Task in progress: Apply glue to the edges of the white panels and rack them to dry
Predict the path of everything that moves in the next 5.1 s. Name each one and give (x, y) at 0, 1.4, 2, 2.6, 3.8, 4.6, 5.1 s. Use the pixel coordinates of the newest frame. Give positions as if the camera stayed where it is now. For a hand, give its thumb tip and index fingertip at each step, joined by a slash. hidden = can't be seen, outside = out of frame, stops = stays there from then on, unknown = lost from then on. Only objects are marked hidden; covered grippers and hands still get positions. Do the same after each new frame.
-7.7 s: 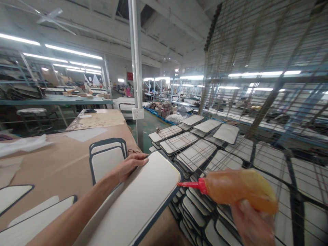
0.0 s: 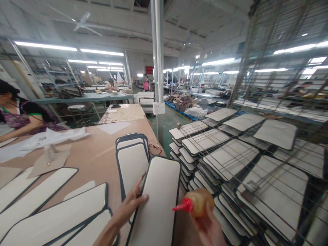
amber glue squeeze bottle with red nozzle: (198, 203) (308, 218) (302, 223) (288, 226) (271, 238) (272, 221) (287, 179)
white panel with dark border: (156, 203) outside (154, 223) (158, 215) (161, 192) (172, 173) (189, 187)
left hand: (148, 193)/(149, 175) (119, 229)/(143, 191) (136, 209)/(150, 176) (148, 195)/(154, 161) (157, 162)/(160, 143) (165, 150)/(161, 138) (184, 169)/(180, 145)
right hand: (205, 200)/(198, 196) outside/(308, 181) (327, 242)/(318, 194) (304, 244)/(309, 194) outside/(280, 206) (302, 237)/(275, 202) (298, 184)/(315, 170)

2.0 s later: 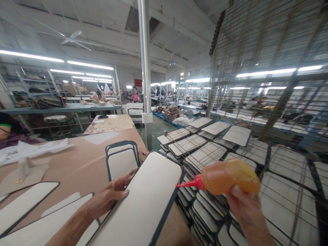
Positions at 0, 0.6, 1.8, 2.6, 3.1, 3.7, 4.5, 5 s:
amber glue squeeze bottle with red nozzle: (227, 178) (221, 181) (214, 191) (216, 183) (221, 156) (261, 174) outside outside
white panel with dark border: (142, 203) (145, 197) (148, 183) (158, 170) (169, 175) (201, 178) (244, 195) (232, 185)
left hand: (128, 192)/(139, 170) (138, 181)/(143, 159) (145, 158)/(148, 145) (152, 150)/(149, 142) (165, 160)/(164, 145) (193, 164)/(193, 148) (234, 179)/(224, 159) (226, 162)/(222, 152)
right hand: (231, 181)/(235, 162) (222, 185)/(232, 163) (217, 195)/(220, 174) (224, 184)/(219, 173) (224, 156)/(233, 149) (264, 181)/(271, 174) outside unknown

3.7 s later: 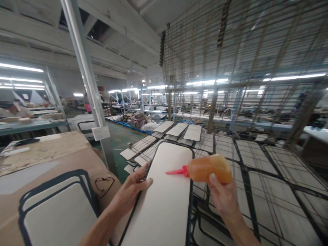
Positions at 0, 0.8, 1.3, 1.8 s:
amber glue squeeze bottle with red nozzle: (208, 169) (267, 181) (277, 192) (285, 203)
white panel with dark border: (164, 193) (201, 192) (195, 182) (196, 175)
left hand: (153, 181)/(154, 160) (191, 181)/(183, 162) (187, 162)/(183, 153) (194, 161)/(199, 161)
right hand: (209, 176)/(213, 166) (272, 192)/(273, 178) unknown

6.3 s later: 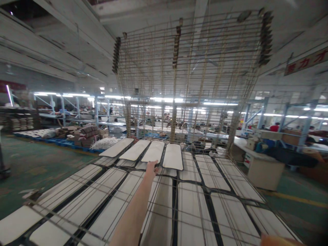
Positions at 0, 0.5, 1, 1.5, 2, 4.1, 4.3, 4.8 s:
white panel with dark border: (154, 152) (132, 154) stops
left hand: (154, 158)/(154, 158) outside unknown

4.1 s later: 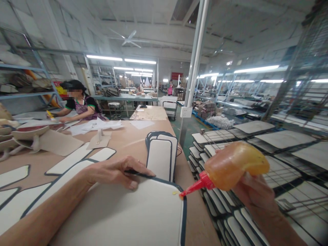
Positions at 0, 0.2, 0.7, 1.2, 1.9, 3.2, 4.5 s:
amber glue squeeze bottle with red nozzle: (233, 166) (235, 171) (234, 177) (238, 180) (242, 179) (231, 174) (224, 181)
white panel with dark border: (120, 212) (120, 210) (118, 207) (124, 200) (137, 186) (141, 182) (147, 180)
left hand: (140, 188)/(154, 180) (139, 187)/(154, 181) (139, 176)/(151, 168) (141, 170)/(153, 163) (145, 160)/(152, 150) (149, 158)/(153, 151) (153, 144)/(153, 142)
right hand: (240, 170)/(240, 148) (240, 175)/(242, 153) (241, 182)/(236, 158) (243, 185)/(243, 161) (241, 180)/(253, 164) (230, 175)/(239, 165) (226, 186)/(231, 163)

